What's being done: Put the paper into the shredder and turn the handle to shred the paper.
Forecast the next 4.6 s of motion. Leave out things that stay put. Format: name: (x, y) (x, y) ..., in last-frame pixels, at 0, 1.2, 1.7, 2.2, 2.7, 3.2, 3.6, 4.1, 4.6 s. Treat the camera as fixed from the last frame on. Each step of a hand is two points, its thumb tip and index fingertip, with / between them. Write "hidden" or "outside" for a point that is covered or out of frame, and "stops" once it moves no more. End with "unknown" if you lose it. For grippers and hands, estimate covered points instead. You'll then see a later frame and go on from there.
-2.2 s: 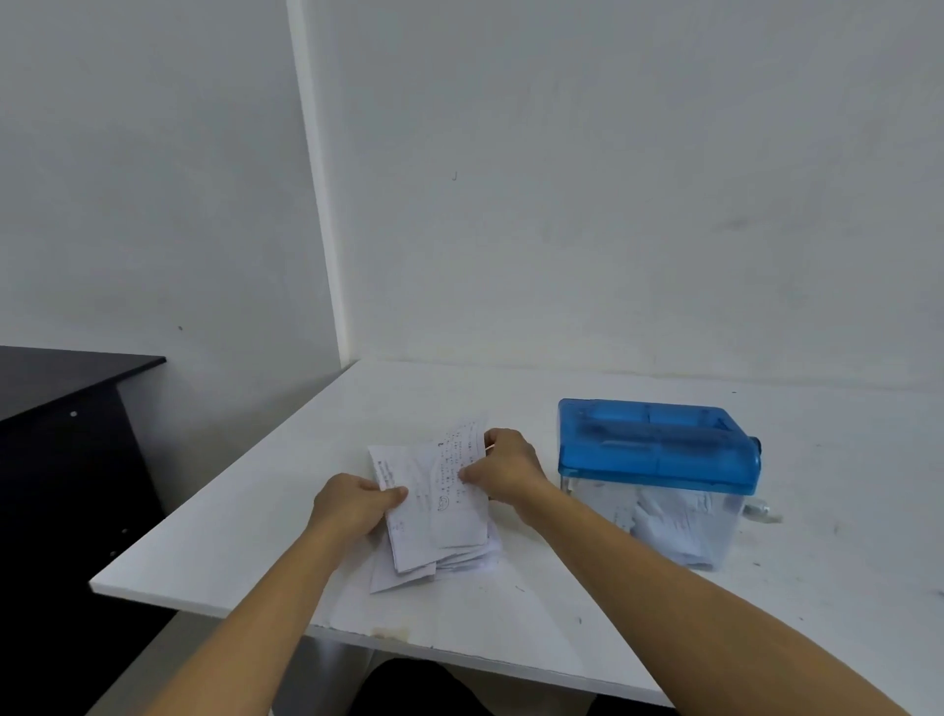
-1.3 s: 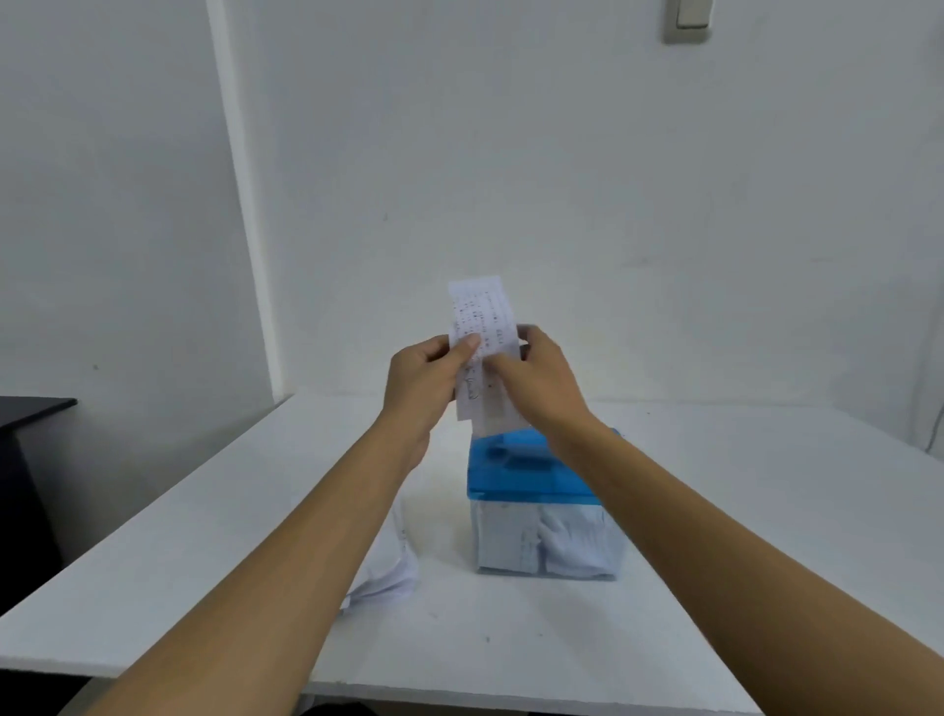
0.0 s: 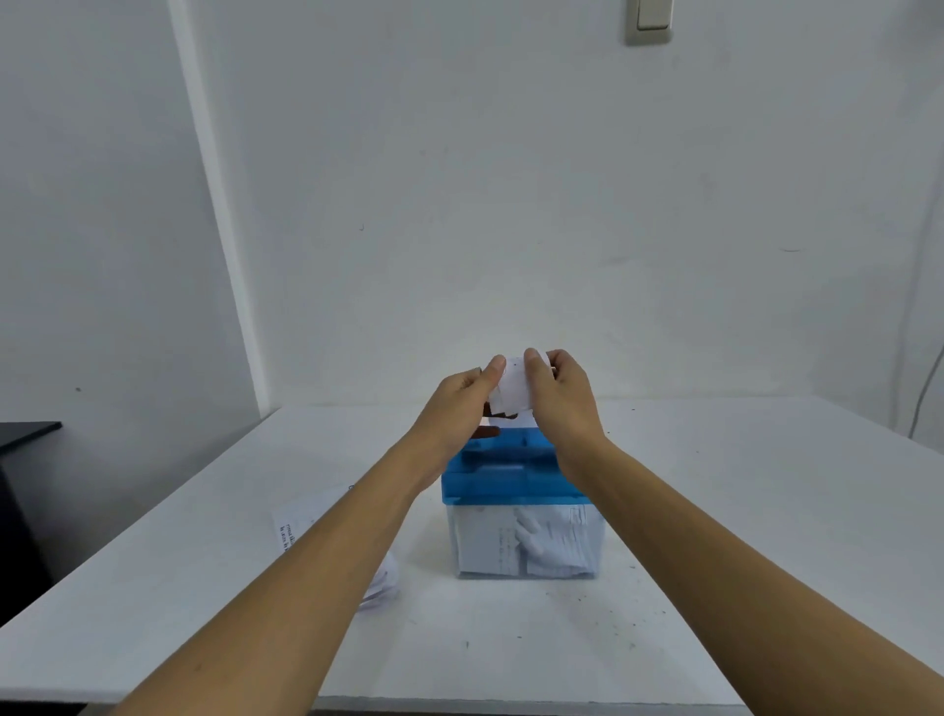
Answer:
white paper slip with handwriting: (512, 387) (504, 410) (496, 419) (501, 418) (497, 427) stops
left hand: (500, 357)/(516, 379) (491, 405)/(488, 412) (483, 435)/(479, 413) (496, 422)/(497, 409) (491, 425)/(492, 415) (489, 430)/(491, 420) (491, 430)/(491, 421) (513, 429)/(494, 417) (532, 434)/(493, 423)
right hand: (536, 348)/(527, 363) (521, 413)/(528, 425) (509, 431)/(515, 427) (531, 411)/(535, 392) (568, 557)/(611, 463) (618, 483)/(633, 500) (586, 393)/(621, 433) (586, 446)/(588, 469) (614, 520)/(621, 520)

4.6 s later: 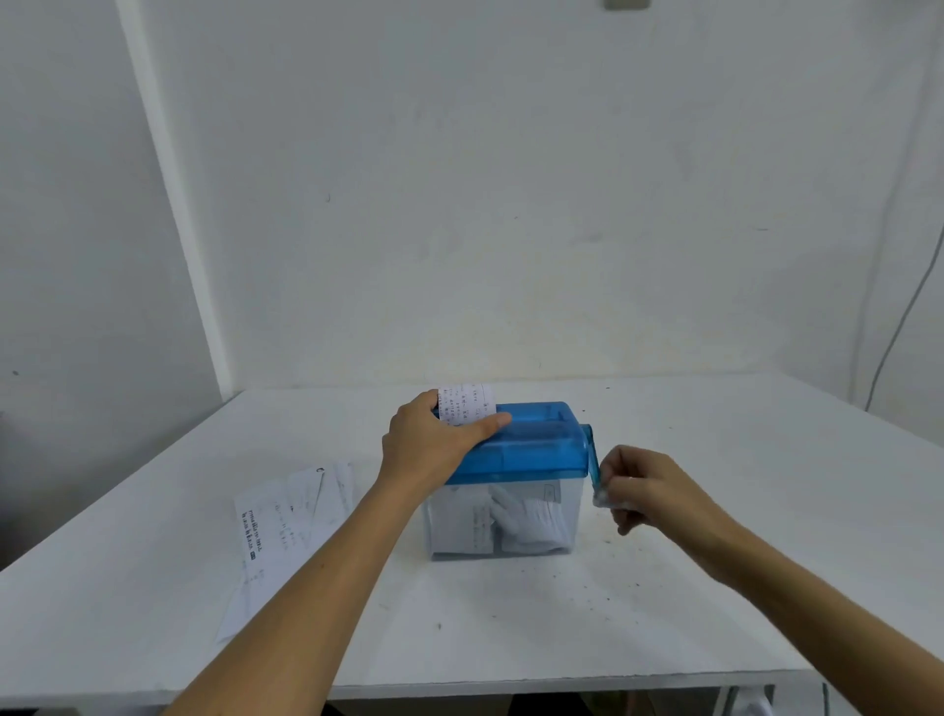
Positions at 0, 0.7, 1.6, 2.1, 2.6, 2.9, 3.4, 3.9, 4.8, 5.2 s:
white paper slip with handwriting: (468, 403) (462, 380) (467, 391) (468, 402) (468, 408) (468, 413) hidden hidden hidden hidden
left hand: (507, 410)/(467, 400) (508, 413)/(461, 392) (517, 425)/(466, 401) (520, 431)/(468, 402) (522, 431)/(471, 404) (516, 430)/(481, 403) (514, 431)/(478, 401) (518, 431)/(479, 400) (517, 426)/(482, 404) (384, 358)/(425, 369)
right hand: (591, 495)/(597, 495) (572, 398)/(567, 407) (588, 388)/(603, 399) (580, 444)/(572, 464) (599, 481)/(619, 511) (590, 386)/(600, 384) (575, 417)/(569, 435) (601, 526)/(611, 511) (581, 402)/(572, 411) (469, 352)/(463, 364)

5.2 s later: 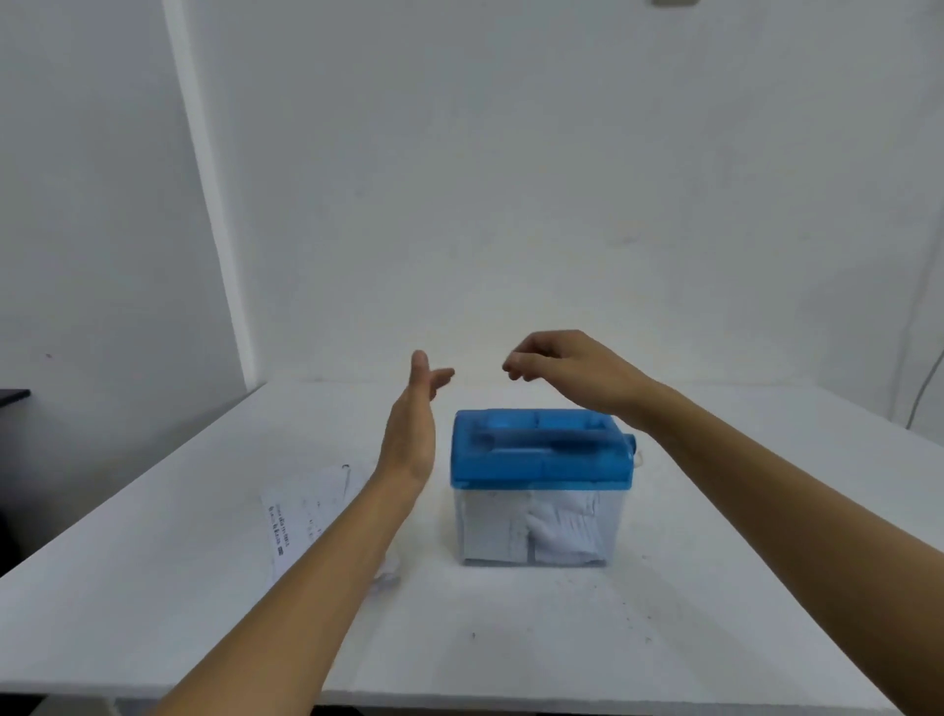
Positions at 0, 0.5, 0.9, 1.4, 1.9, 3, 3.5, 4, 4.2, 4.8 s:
white paper slip with bold black print: (297, 521) (297, 521) (292, 540) (312, 520) (312, 509) (342, 403) (453, 347) (574, 355) (586, 388) (583, 406)
left hand: (423, 358)/(460, 370) (246, 531)/(253, 511) (260, 530)/(269, 515) (295, 503)/(296, 519) (303, 510)/(305, 524) (291, 487)/(299, 492) (428, 326)/(445, 330) (553, 348)/(552, 332) (559, 396)/(551, 376) (558, 416)/(550, 410)
right hand: (510, 355)/(503, 367) (305, 490)/(321, 476) (298, 549)/(332, 491) (338, 506)/(343, 496) (349, 493)/(356, 484) (365, 387)/(352, 383) (466, 330)/(452, 318) (574, 380)/(573, 363) (577, 406)/(576, 380) (615, 402)/(599, 390)

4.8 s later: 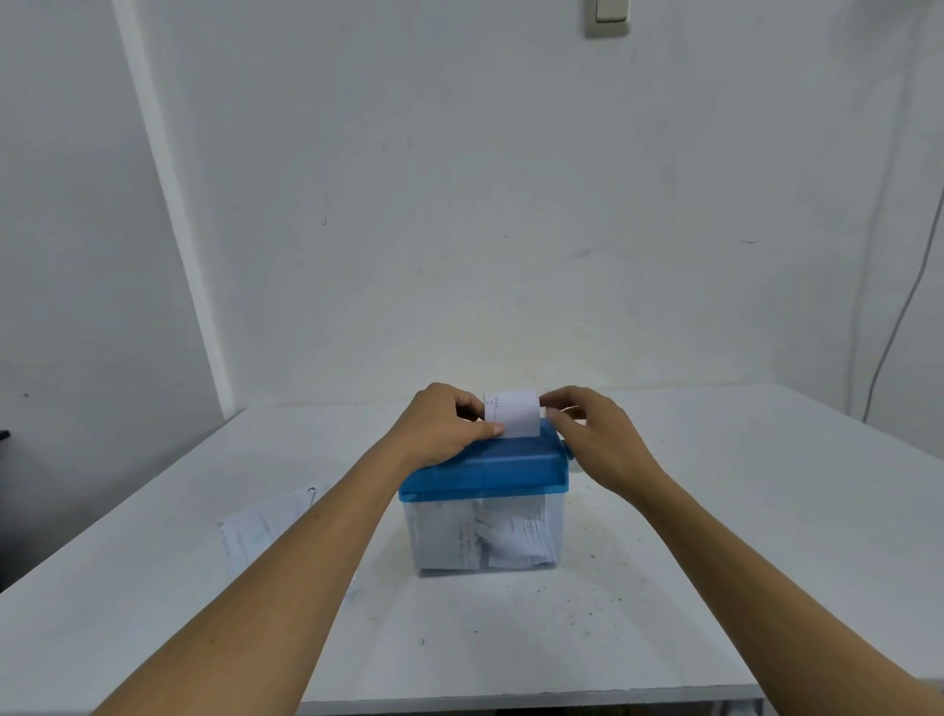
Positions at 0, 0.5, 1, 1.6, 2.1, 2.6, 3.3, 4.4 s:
white paper slip with bold black print: (512, 415) (514, 418) (513, 424) (514, 423) (516, 417) (514, 418) (513, 416) (516, 396)
left hand: (501, 425)/(495, 420) (499, 426)/(493, 422) (513, 433)/(497, 423) (550, 464)/(498, 420) (549, 462)/(506, 419) (550, 459)/(501, 423) (553, 459)/(499, 428) (554, 452)/(502, 420)
right hand: (553, 410)/(540, 399) (558, 515)/(548, 443) (556, 508)/(562, 458) (573, 536)/(571, 509) (546, 418)/(582, 427) (548, 419)/(562, 449) (561, 529)/(594, 525) (567, 468)/(562, 492)

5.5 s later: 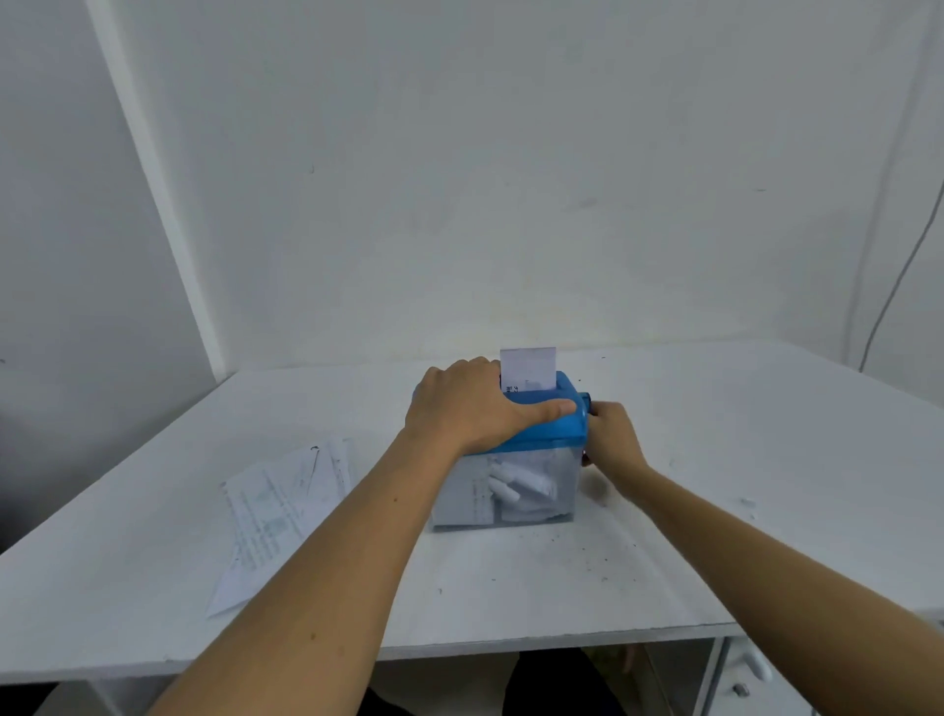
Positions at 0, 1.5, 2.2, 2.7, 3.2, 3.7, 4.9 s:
white paper slip with pale blue print: (261, 515) (261, 515) (261, 515) (261, 515) (261, 515) (261, 515) (295, 489)
left hand: (571, 404)/(506, 403) (575, 404)/(520, 389) (575, 402)/(517, 397) (573, 400)/(518, 391) (452, 338)/(445, 358) (233, 485)/(245, 475) (234, 495)/(240, 482)
right hand: (578, 417)/(567, 436) (577, 427)/(569, 456) (584, 360)/(600, 385) (555, 344)/(575, 350) (465, 315)/(445, 311) (280, 465)/(312, 456) (302, 457)/(329, 462)

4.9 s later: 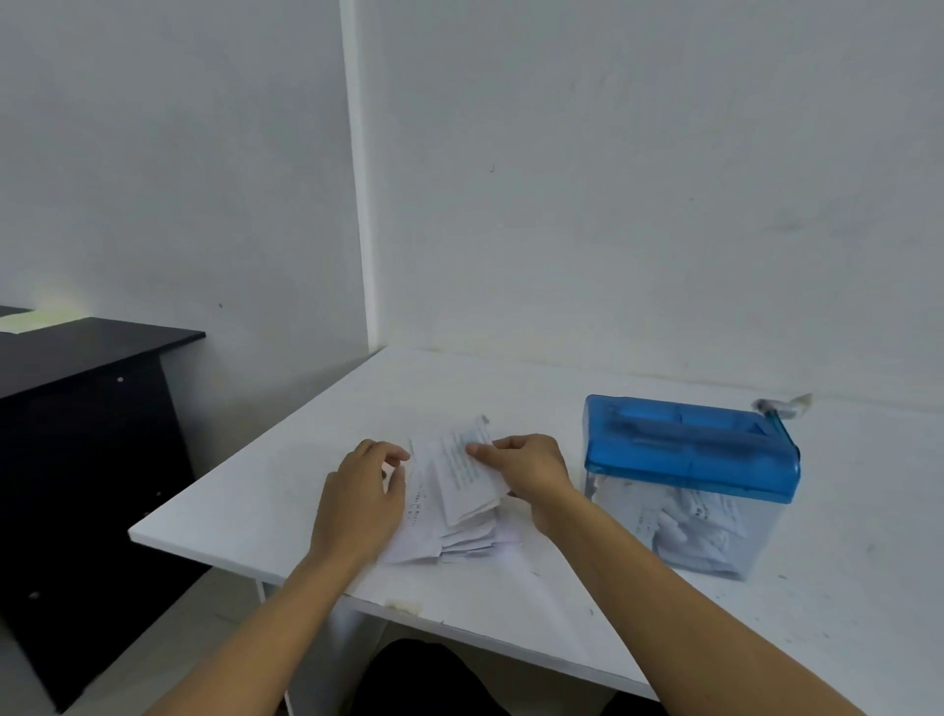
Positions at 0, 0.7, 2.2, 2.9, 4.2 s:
white paper slip with pale blue print: (466, 472) (450, 458) (739, 390) (741, 393) (742, 408)
left hand: (402, 462)/(407, 452) (425, 429)/(429, 442) (700, 403)/(697, 384) (704, 413)/(700, 397) (761, 453)/(696, 404)
right hand: (466, 443)/(486, 452) (468, 422)/(477, 427) (733, 392)/(728, 381) (730, 396)/(735, 392) (729, 517)/(737, 469)

